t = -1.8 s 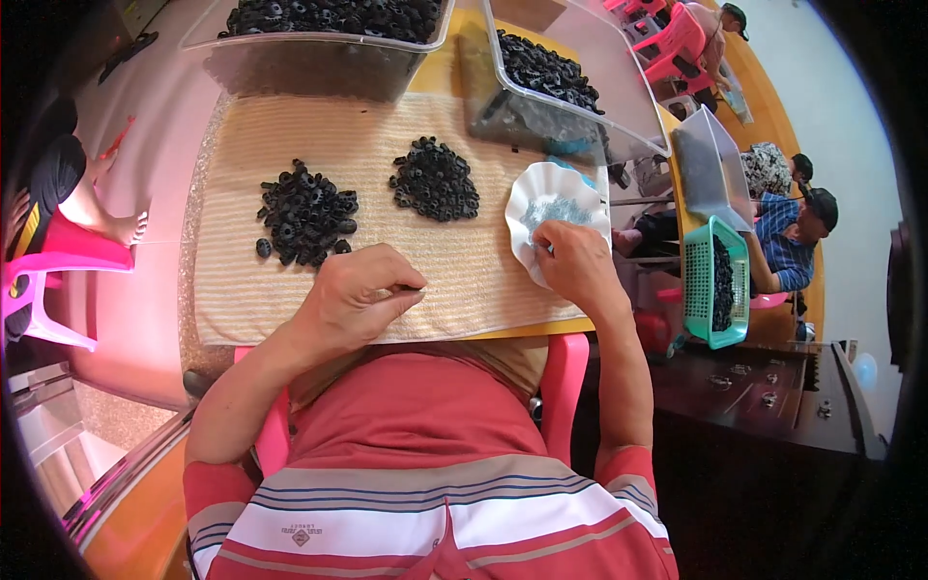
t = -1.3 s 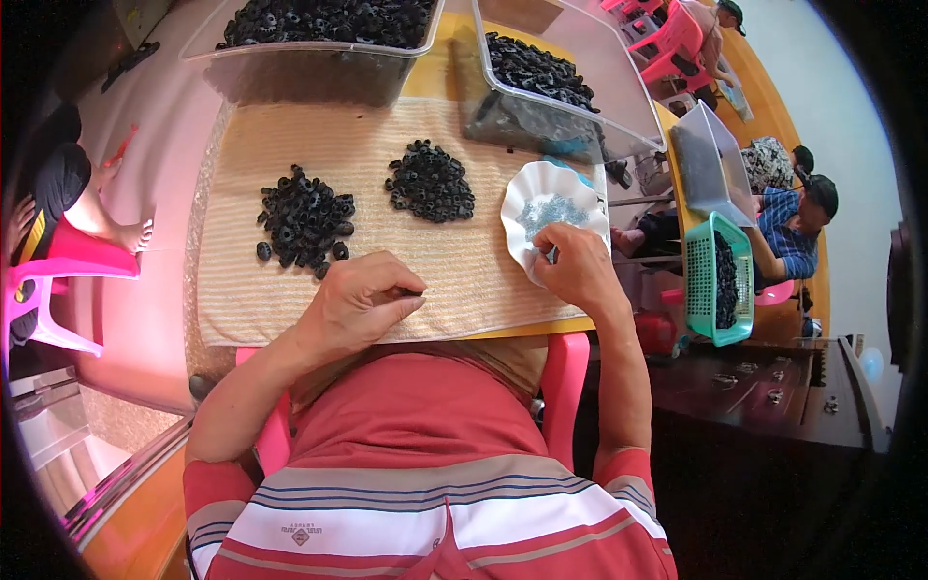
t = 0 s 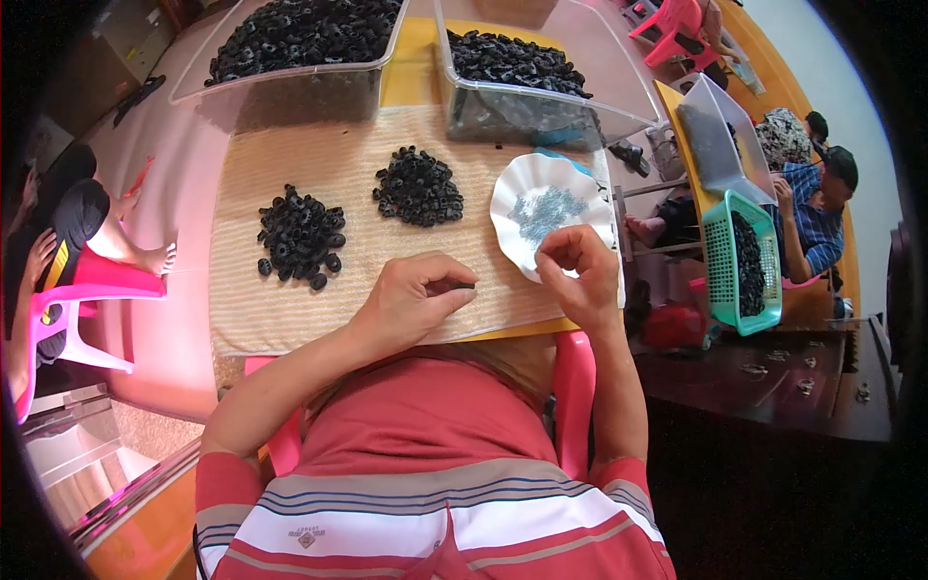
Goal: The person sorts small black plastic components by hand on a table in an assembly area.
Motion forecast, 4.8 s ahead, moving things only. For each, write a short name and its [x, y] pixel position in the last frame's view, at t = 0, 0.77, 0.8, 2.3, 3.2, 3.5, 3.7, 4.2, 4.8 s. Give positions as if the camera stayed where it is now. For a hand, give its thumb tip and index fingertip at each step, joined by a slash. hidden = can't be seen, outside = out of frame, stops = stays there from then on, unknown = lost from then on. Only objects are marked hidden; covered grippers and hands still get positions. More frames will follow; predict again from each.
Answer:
black oval plastic housing: [467, 286] [466, 299] [466, 300] [457, 297] [439, 289] [426, 277] stops
tiny metal spring: hidden [478, 299] [477, 299] [467, 287] [445, 280] hidden hidden hidden hidden
left hand: [465, 295]/[469, 284] [462, 310]/[469, 293] [461, 310]/[469, 294] [458, 306]/[459, 285] [440, 299]/[438, 279] [426, 286]/[423, 267] stops
right hand: [539, 257]/[548, 246] [484, 302]/[493, 276] [484, 302]/[492, 276] [473, 294]/[472, 285] [453, 286]/[451, 276] [435, 245]/[433, 236] [407, 217]/[400, 203] [410, 217]/[405, 208] [407, 217]/[408, 209]

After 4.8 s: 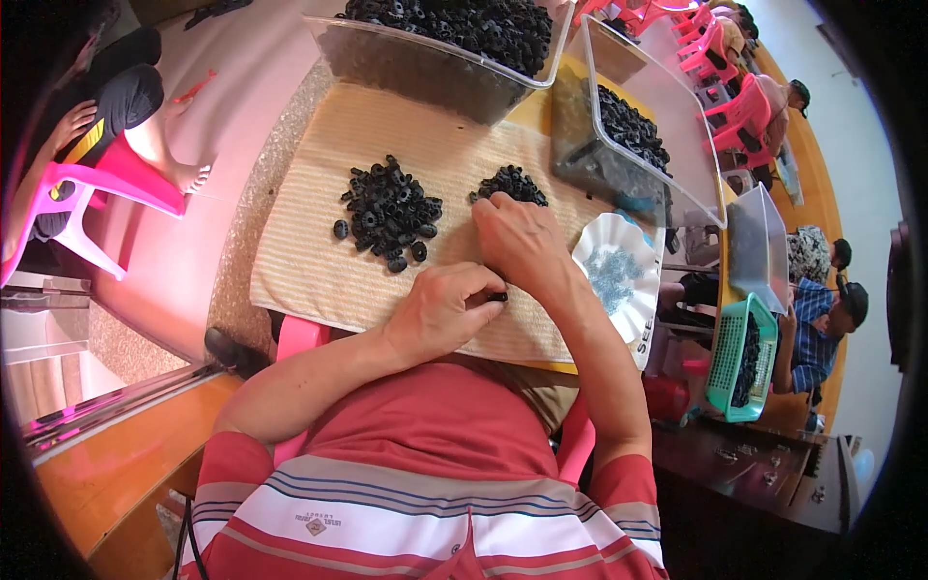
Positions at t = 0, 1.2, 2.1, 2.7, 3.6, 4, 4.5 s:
black oval plastic housing: [497, 296] [495, 294] [475, 253] [481, 268] [486, 283] stops
small black plastic plunger: hidden hidden hidden [505, 271] [497, 281] [495, 284] [497, 289]
left hand: [497, 306]/[498, 288] [495, 304]/[496, 288] [477, 265]/[473, 247] [481, 279]/[480, 261] [486, 291]/[489, 274] stops
right hand: [489, 230]/[491, 223] [516, 258]/[512, 248] [484, 286]/[487, 276] [507, 281]/[507, 262] [495, 287]/[500, 280] [497, 290]/[498, 285] [503, 291]/[495, 287]

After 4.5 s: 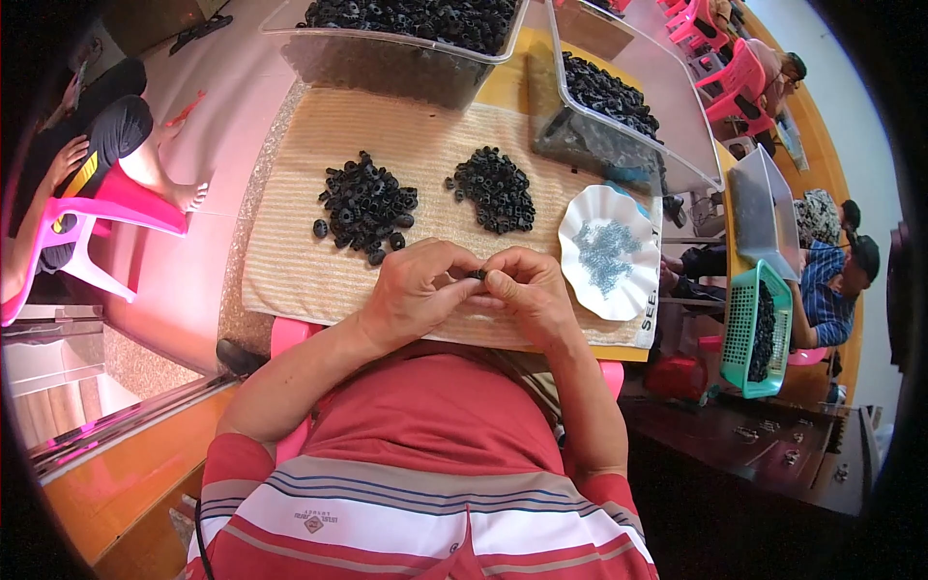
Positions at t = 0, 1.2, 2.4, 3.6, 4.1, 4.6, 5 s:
black oval plastic housing: [474, 274] [478, 273] [481, 281] hidden hidden [477, 266] [563, 163]
left hand: [472, 284]/[475, 266] [474, 279]/[476, 264] [478, 289]/[481, 273] [470, 282]/[479, 270] [473, 289]/[481, 275] [480, 279]/[477, 263] [564, 175]/[560, 153]
right hand: [489, 275]/[482, 272] [487, 270]/[479, 266] [491, 280]/[484, 276] [481, 266]/[481, 271] [482, 275]/[490, 272] [496, 257]/[487, 268] [473, 263]/[465, 270]

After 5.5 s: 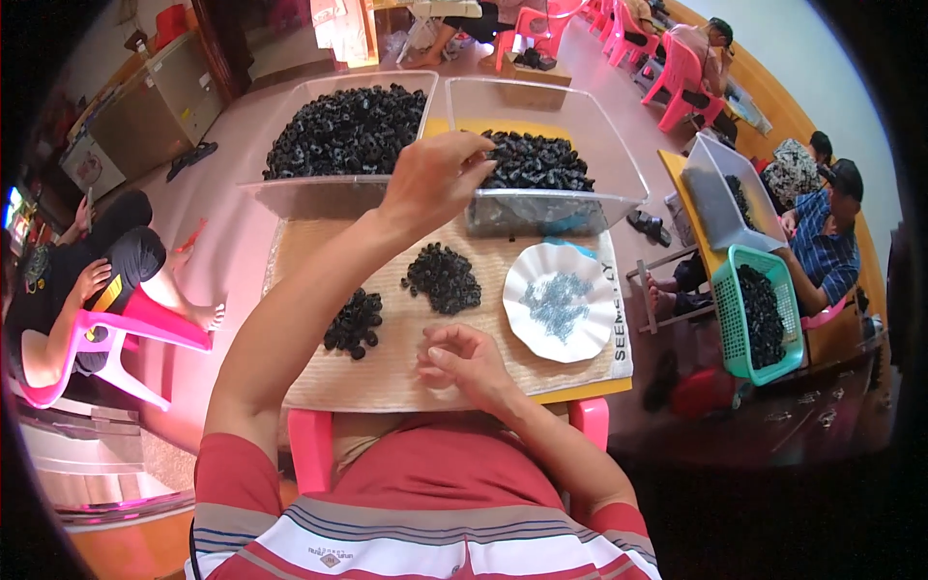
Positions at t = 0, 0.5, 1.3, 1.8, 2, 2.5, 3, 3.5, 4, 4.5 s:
left hand: [487, 165]/[484, 149] [364, 271]/[362, 258] [375, 294]/[375, 291] [383, 312]/[382, 303] [383, 319]/[382, 307] [377, 320]/[378, 305] [378, 319]/[381, 303] [375, 308]/[381, 290] [382, 308]/[379, 296] [378, 303]/[369, 294]
right hand: [429, 353]/[428, 344] [424, 368]/[423, 357] [422, 368]/[423, 364] stops

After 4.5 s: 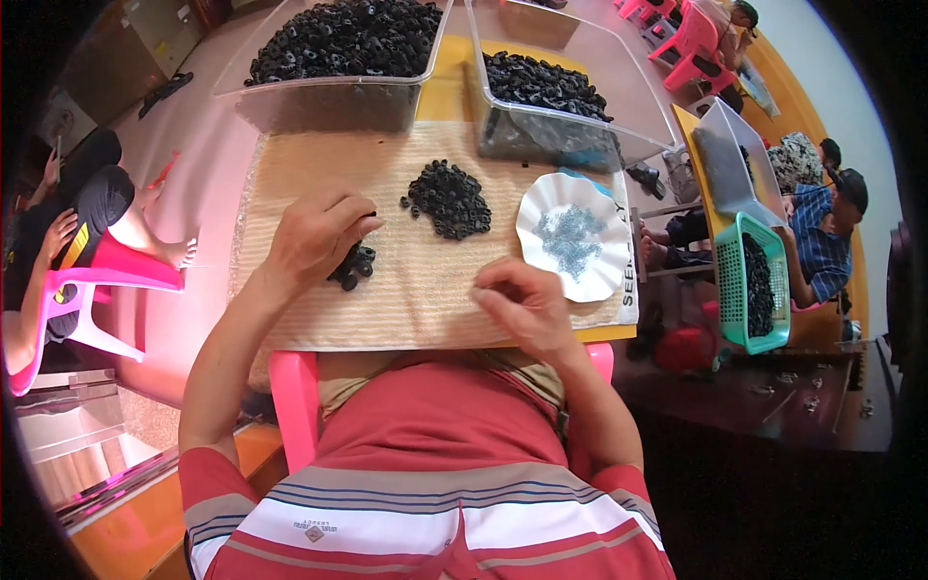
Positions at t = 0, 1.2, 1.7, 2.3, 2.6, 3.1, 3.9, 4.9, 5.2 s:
black oval plastic housing: [371, 215] [427, 301] [425, 299] [422, 298] [424, 298] [425, 300] [421, 296] [474, 309] [474, 316]
tiny metal spring: hidden hidden hidden hidden hidden hidden hidden [535, 295] [503, 316]
left hand: [375, 225]/[366, 215] [434, 310]/[427, 300] [430, 309]/[424, 298] [428, 308]/[421, 298] [429, 309]/[422, 299] [430, 309]/[422, 299] [427, 305]/[419, 296] [474, 316]/[475, 305] [480, 328]/[485, 308]
right hand: [475, 291]/[477, 286] [560, 256]/[559, 252] [567, 257]/[568, 246] [587, 255]/[586, 244] [583, 279]/[585, 266] [576, 278]/[580, 267] [584, 279]/[587, 269] [542, 299]/[555, 292] [511, 319]/[532, 301]

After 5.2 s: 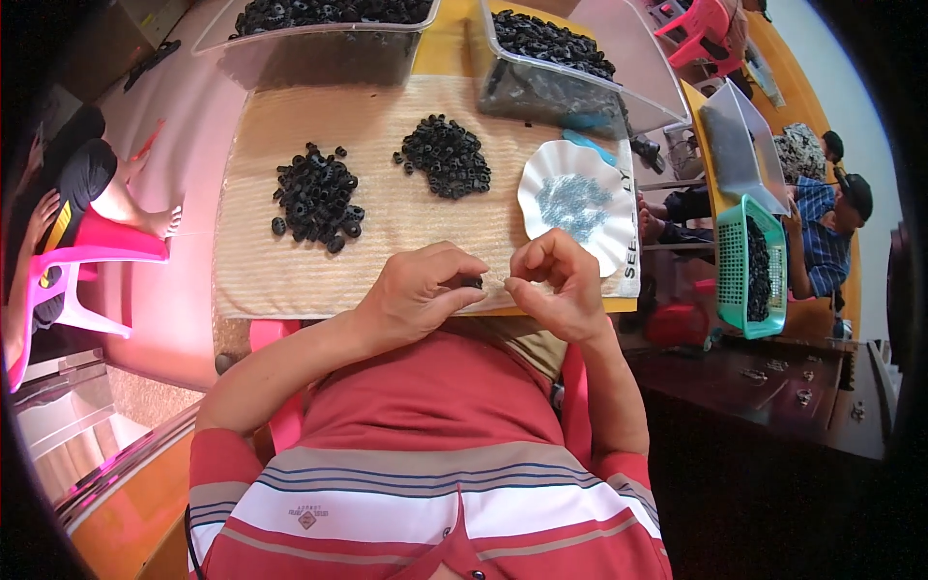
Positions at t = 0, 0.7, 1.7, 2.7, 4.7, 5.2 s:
black oval plastic housing: [470, 281] [446, 241] [449, 245] [449, 252] [457, 265] [454, 262]
left hand: [475, 295]/[481, 273] [451, 250]/[448, 236] [455, 256]/[454, 243] [454, 262]/[451, 247] [458, 277]/[462, 259] [456, 272]/[458, 259]
right hand: [509, 286]/[533, 268] [509, 274]/[510, 267] [481, 352]/[444, 329] [487, 352]/[480, 339] [494, 252]/[497, 250] [490, 221]/[495, 208]

